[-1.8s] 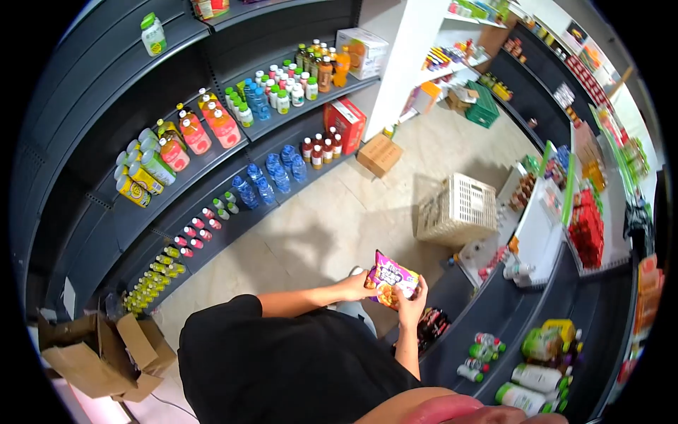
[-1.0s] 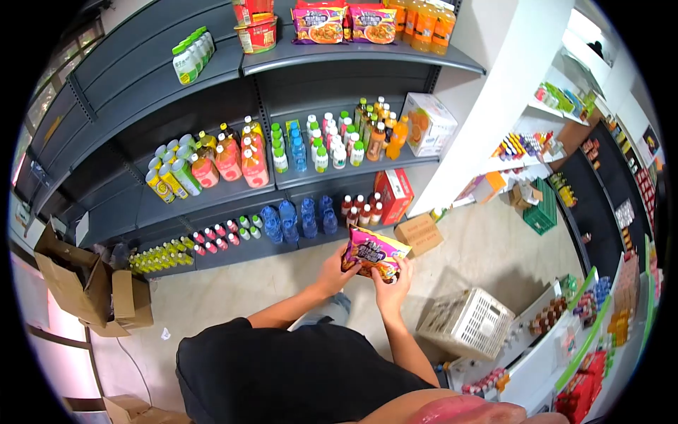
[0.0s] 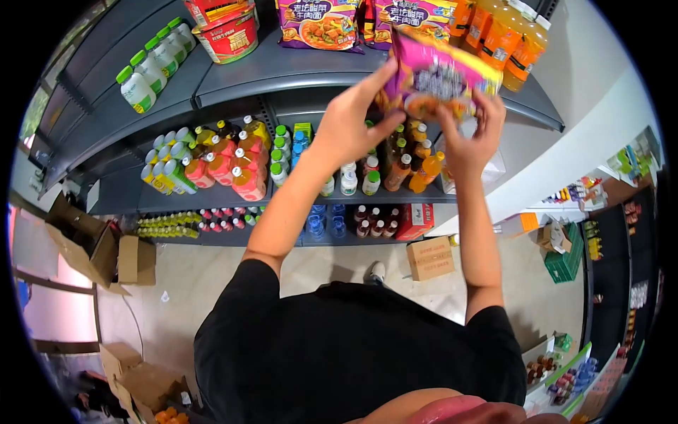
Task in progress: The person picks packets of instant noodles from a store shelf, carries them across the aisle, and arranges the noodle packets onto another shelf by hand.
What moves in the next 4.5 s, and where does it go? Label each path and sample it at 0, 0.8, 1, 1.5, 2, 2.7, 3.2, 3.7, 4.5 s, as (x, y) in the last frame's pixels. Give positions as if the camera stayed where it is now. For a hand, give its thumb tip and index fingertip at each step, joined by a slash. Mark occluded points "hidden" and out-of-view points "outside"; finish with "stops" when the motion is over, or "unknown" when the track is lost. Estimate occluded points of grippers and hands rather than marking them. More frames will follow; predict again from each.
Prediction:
purple instant noodle packet: (439, 81) (412, 30) stops
left hand: (401, 121)/(389, 63) (388, 53)/(374, 43) (389, 54)/(374, 47) (383, 47)/(368, 55) (371, 49)/(354, 67) (386, 149)/(380, 152) (295, 352)/(295, 355) (302, 331)/(303, 327) (231, 370)/(235, 368)
right hand: (438, 111)/(471, 93) (436, 53)/(447, 48) (437, 56)/(449, 58) (437, 57)/(448, 63) (442, 61)/(455, 73) (455, 105)/(453, 121) (342, 275)/(344, 269) (305, 272)/(309, 269) (208, 330)/(211, 328)

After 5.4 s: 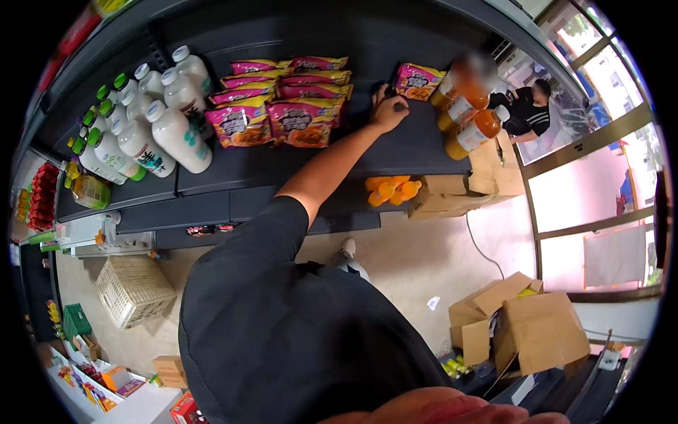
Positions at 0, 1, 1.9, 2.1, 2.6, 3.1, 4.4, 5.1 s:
purple instant noodle packet: (418, 82) (388, 133) (215, 303) (198, 320) (153, 391) outside hidden hidden
left hand: (408, 112)/(407, 105) (391, 169)/(389, 162) (232, 337)/(225, 329) (217, 345)/(209, 337) (170, 391)/(167, 391) outside unknown
right hand: (377, 307)/(376, 305) (401, 122)/(399, 112) (229, 296)/(219, 282) (212, 314)/(201, 304) (161, 379)/(152, 378) outside unknown

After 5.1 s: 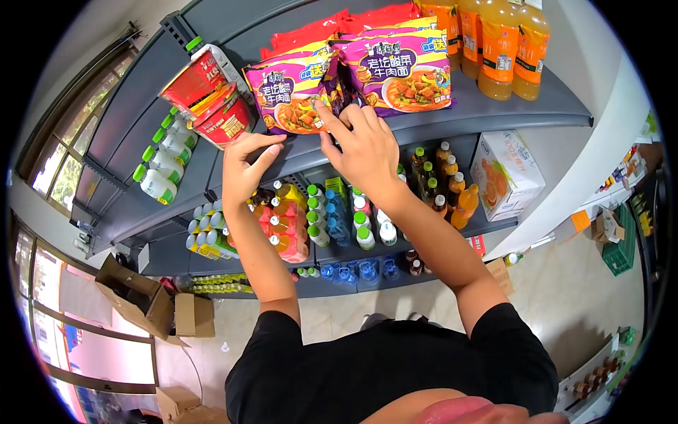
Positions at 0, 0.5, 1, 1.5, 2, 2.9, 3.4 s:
left hand: (276, 150)/(280, 138) (281, 156)/(274, 152) (285, 155)/(259, 156) (289, 151)/(260, 157) (285, 144)/(258, 158) (380, 311)/(380, 309) (383, 298)/(381, 297)
right hand: (326, 135)/(319, 105) (323, 147)/(325, 127) (324, 144)/(341, 147) (324, 147)/(340, 149) (324, 146)/(340, 150) (444, 315)/(452, 317) (437, 356)/(437, 357)

